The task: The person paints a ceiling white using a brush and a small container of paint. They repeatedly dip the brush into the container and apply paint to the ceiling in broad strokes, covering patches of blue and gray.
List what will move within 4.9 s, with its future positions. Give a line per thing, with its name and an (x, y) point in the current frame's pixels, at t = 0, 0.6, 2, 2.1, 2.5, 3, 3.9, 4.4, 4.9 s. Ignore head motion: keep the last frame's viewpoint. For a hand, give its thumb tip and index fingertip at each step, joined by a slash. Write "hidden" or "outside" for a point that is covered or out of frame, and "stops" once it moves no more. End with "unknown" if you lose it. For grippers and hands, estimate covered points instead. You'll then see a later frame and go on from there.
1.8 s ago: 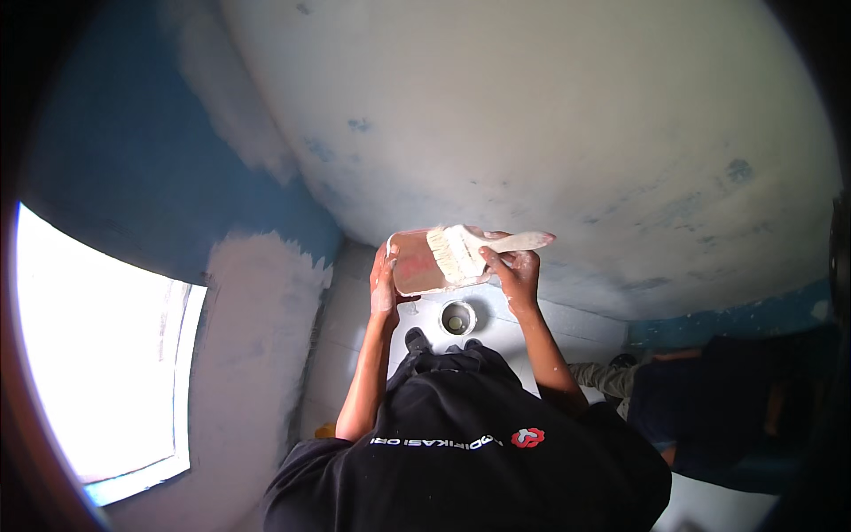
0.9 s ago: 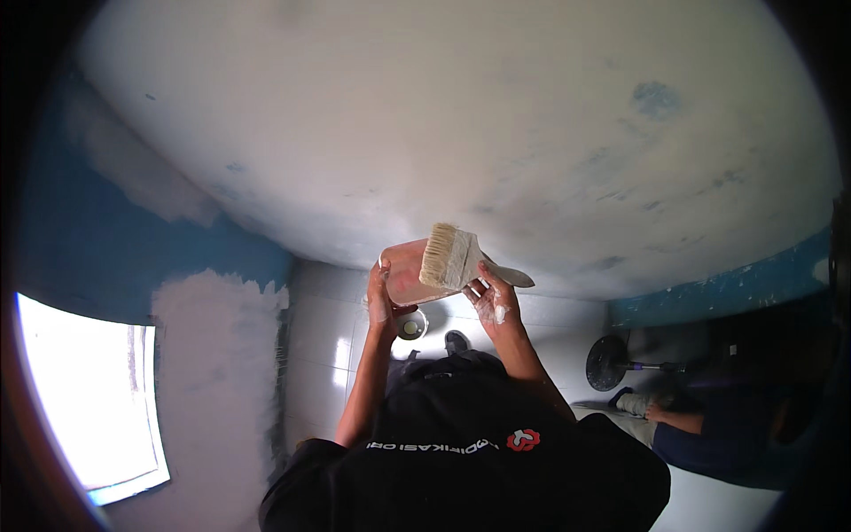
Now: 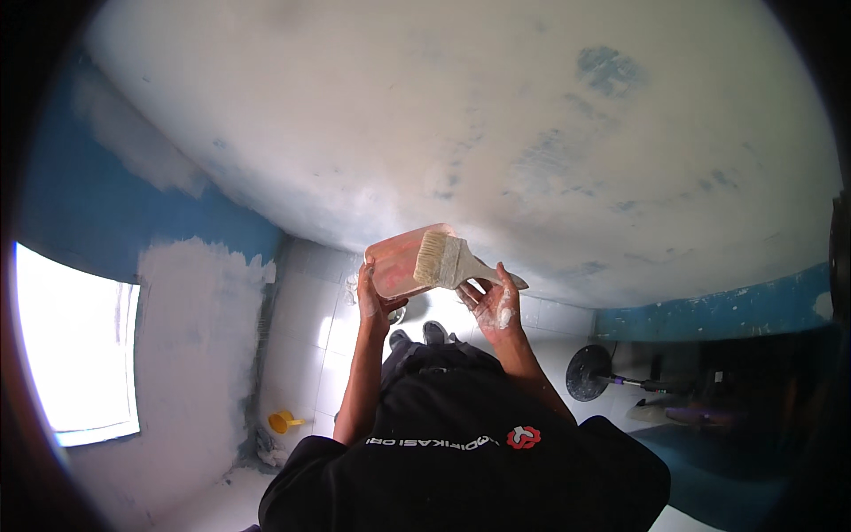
pink plastic paint container: (411, 261) (433, 273) (384, 324) (386, 322) (367, 332) (373, 331) (393, 318) (409, 306) (421, 296)
wide paint brush: (464, 265) (459, 290) (497, 237) (507, 240) (460, 275) (491, 250) (508, 266) (529, 247) (554, 231)
left hand: (368, 261)/(380, 258) (387, 267)/(397, 264) (345, 331)/(352, 327) (348, 327)/(352, 323) (327, 334)/(337, 331) (334, 333)/(342, 330) (350, 319)/(363, 318) (368, 302)/(376, 299) (382, 287)/(386, 286)
right hand: (501, 265)/(474, 262) (501, 308)/(481, 297) (489, 248)/(487, 257) (496, 250)/(494, 259) (459, 272)/(456, 286) (486, 257)/(485, 266) (508, 270)/(502, 288) (525, 254)/(519, 268) (548, 243)/(536, 263)

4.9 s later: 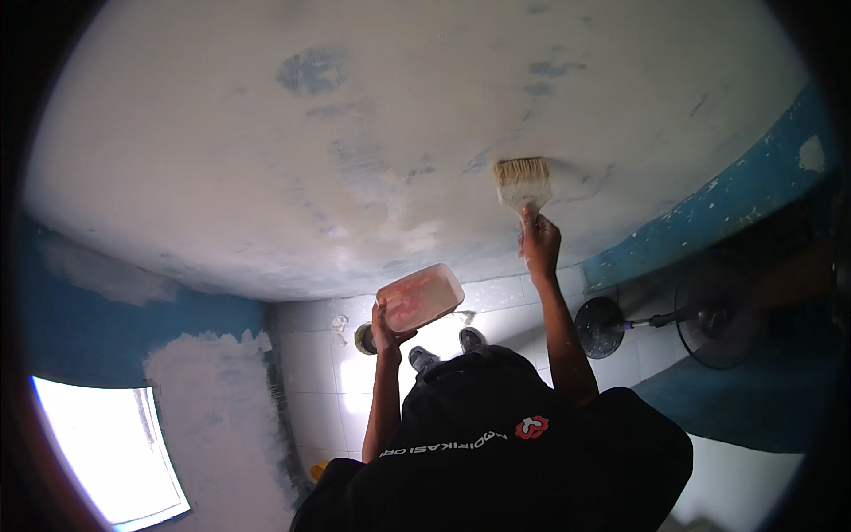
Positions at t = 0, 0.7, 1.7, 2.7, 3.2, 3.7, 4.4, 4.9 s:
pink plastic paint container: (420, 298) (426, 288) (429, 283) (457, 273) (451, 259) (434, 245) (421, 251) (416, 251)
wide paint brush: (527, 198) (517, 204) (539, 217) (555, 223) (574, 171) (573, 147) (547, 164) (489, 195)
left hand: (380, 301)/(385, 298) (386, 293)/(393, 290) (393, 279)/(396, 279) (418, 263)/(430, 259) (413, 250)/(422, 245) (397, 235)/(406, 231) (383, 246)/(390, 241) (377, 247)/(387, 243)
right hand: (524, 211)/(518, 234) (515, 219)/(512, 232) (540, 224)/(537, 240) (554, 222)/(556, 240) (569, 185)/(567, 201) (567, 162)/(558, 176) (538, 179)/(532, 185) (490, 204)/(489, 218)

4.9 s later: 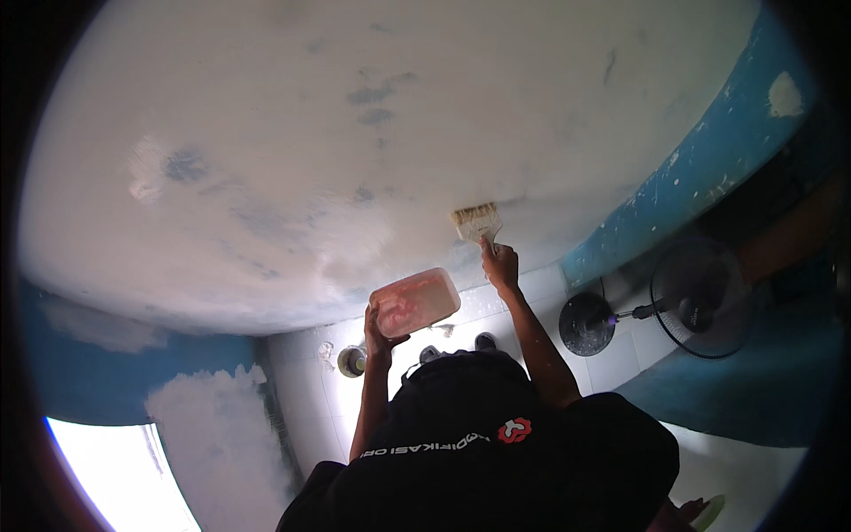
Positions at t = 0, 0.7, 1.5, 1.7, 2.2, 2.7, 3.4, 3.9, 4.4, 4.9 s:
pink plastic paint container: (415, 302) (418, 343) (435, 371) (430, 364) (433, 349) (428, 340) (418, 327) (409, 325) (392, 339) (366, 334)
wide paint brush: (481, 233) (459, 267) (472, 281) (473, 298) (478, 273) (464, 252) (461, 247) (439, 231) (418, 219) (403, 230)
left hand: (373, 303)/(384, 298) (376, 353)/(385, 348) (395, 374)/(400, 365) (388, 365)/(393, 356) (391, 352)/(397, 344) (388, 346)/(395, 339) (378, 337)/(385, 334) (374, 336)/(374, 331) (364, 361)/(364, 356) (331, 352)/(335, 346)
right hand: (483, 241)/(485, 256) (459, 279)/(460, 281) (471, 291)/(471, 295) (468, 298)/(473, 301) (477, 280)/(480, 288) (463, 263)/(463, 271) (456, 254)/(460, 269) (434, 241)/(440, 257) (414, 232)/(417, 255) (399, 243)/(402, 256)

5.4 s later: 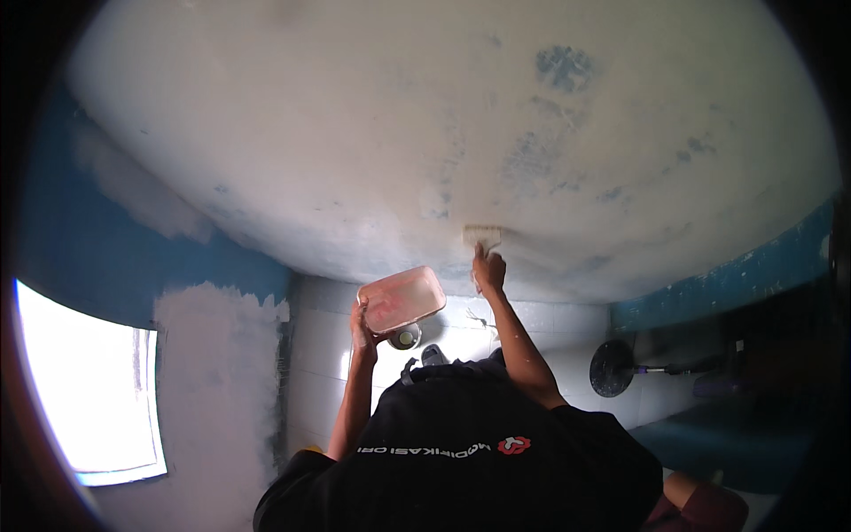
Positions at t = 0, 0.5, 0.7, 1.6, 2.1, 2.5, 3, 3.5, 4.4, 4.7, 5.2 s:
pink plastic paint container: (402, 299) (412, 299) (411, 303) (416, 287) (413, 273) (420, 275) (425, 290) (410, 286) (406, 292) (402, 288) (414, 287)
wide paint brush: (481, 246) (472, 258) (476, 234) (421, 277) (430, 266) (408, 287) (407, 282) (402, 302) (454, 274) (457, 277) (464, 274)
left hand: (360, 302)/(370, 297) (374, 296)/(379, 289) (373, 302)/(375, 297) (367, 283)/(377, 264) (354, 271)/(372, 255) (366, 273)/(380, 263) (370, 276)/(389, 266) (353, 282)/(369, 264) (356, 287)/(367, 278) (356, 282)/(364, 274) (369, 280)/(377, 272)
right hand: (475, 246)/(477, 266) (470, 256)/(470, 273) (470, 236)/(472, 259) (429, 281)/(425, 267) (444, 277)/(440, 260) (419, 294)/(414, 281) (411, 278)/(412, 265) (417, 321)/(403, 309) (490, 256)/(484, 258) (497, 278)/(481, 277) (493, 283)/(481, 277)

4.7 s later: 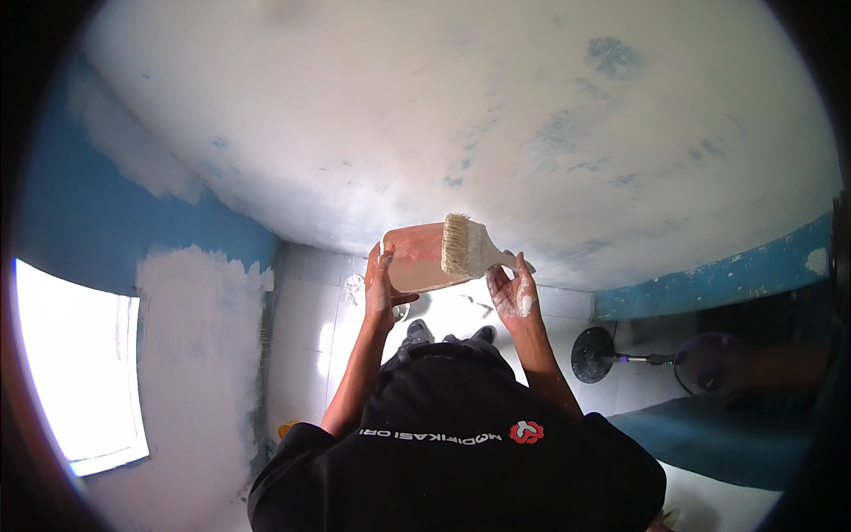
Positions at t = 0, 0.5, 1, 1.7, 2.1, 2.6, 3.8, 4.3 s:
pink plastic paint container: (431, 257) (442, 257) (443, 254) (452, 243) (511, 227) (602, 230) (541, 291) (534, 306)
wide paint brush: (483, 251) (490, 249) (487, 245) (499, 239) (579, 205) hidden (704, 120) (661, 163)
left hand: (388, 246)/(388, 241) (400, 245)/(400, 241) (401, 244)/(401, 239) (408, 232)/(417, 233) (467, 210)/(477, 216) (568, 216)/(567, 216) (502, 276)/(511, 276) (531, 338)/(513, 298)
right hand: (524, 255)/(504, 254) (520, 259)/(507, 253) (516, 251)/(504, 250) (531, 251)/(517, 248) (604, 220)/(593, 207) unknown

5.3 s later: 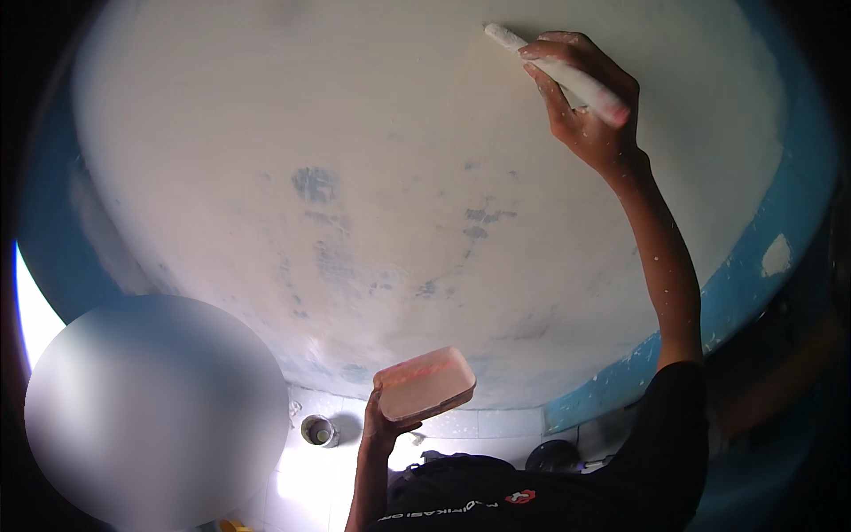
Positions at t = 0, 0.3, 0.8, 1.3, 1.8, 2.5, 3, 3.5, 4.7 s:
pink plastic paint container: (424, 386) (434, 388) (421, 393) (395, 401) (388, 402) (366, 409) (385, 423) (377, 417) (367, 415)
wide paint brush: (548, 64) (466, 288) (479, 299) (517, 241) (481, 283) (452, 270) (392, 316) (392, 331) (320, 189)
left hand: (387, 390)/(401, 376) (391, 391)/(407, 381) (381, 391)/(400, 383) (351, 394)/(374, 393) (343, 399)/(366, 397) (322, 407)/(347, 406) (339, 419)/(361, 420) (332, 416)/(351, 413) (328, 421)/(342, 414)
right hand: (534, 91)/(522, 62) (482, 291)/(465, 282) (486, 307)/(472, 301) (518, 262)/(506, 250) (483, 300)/(465, 290) (455, 285)/(440, 280) (401, 331)/(389, 321) (393, 338)/(383, 333) (325, 207)/(308, 198)

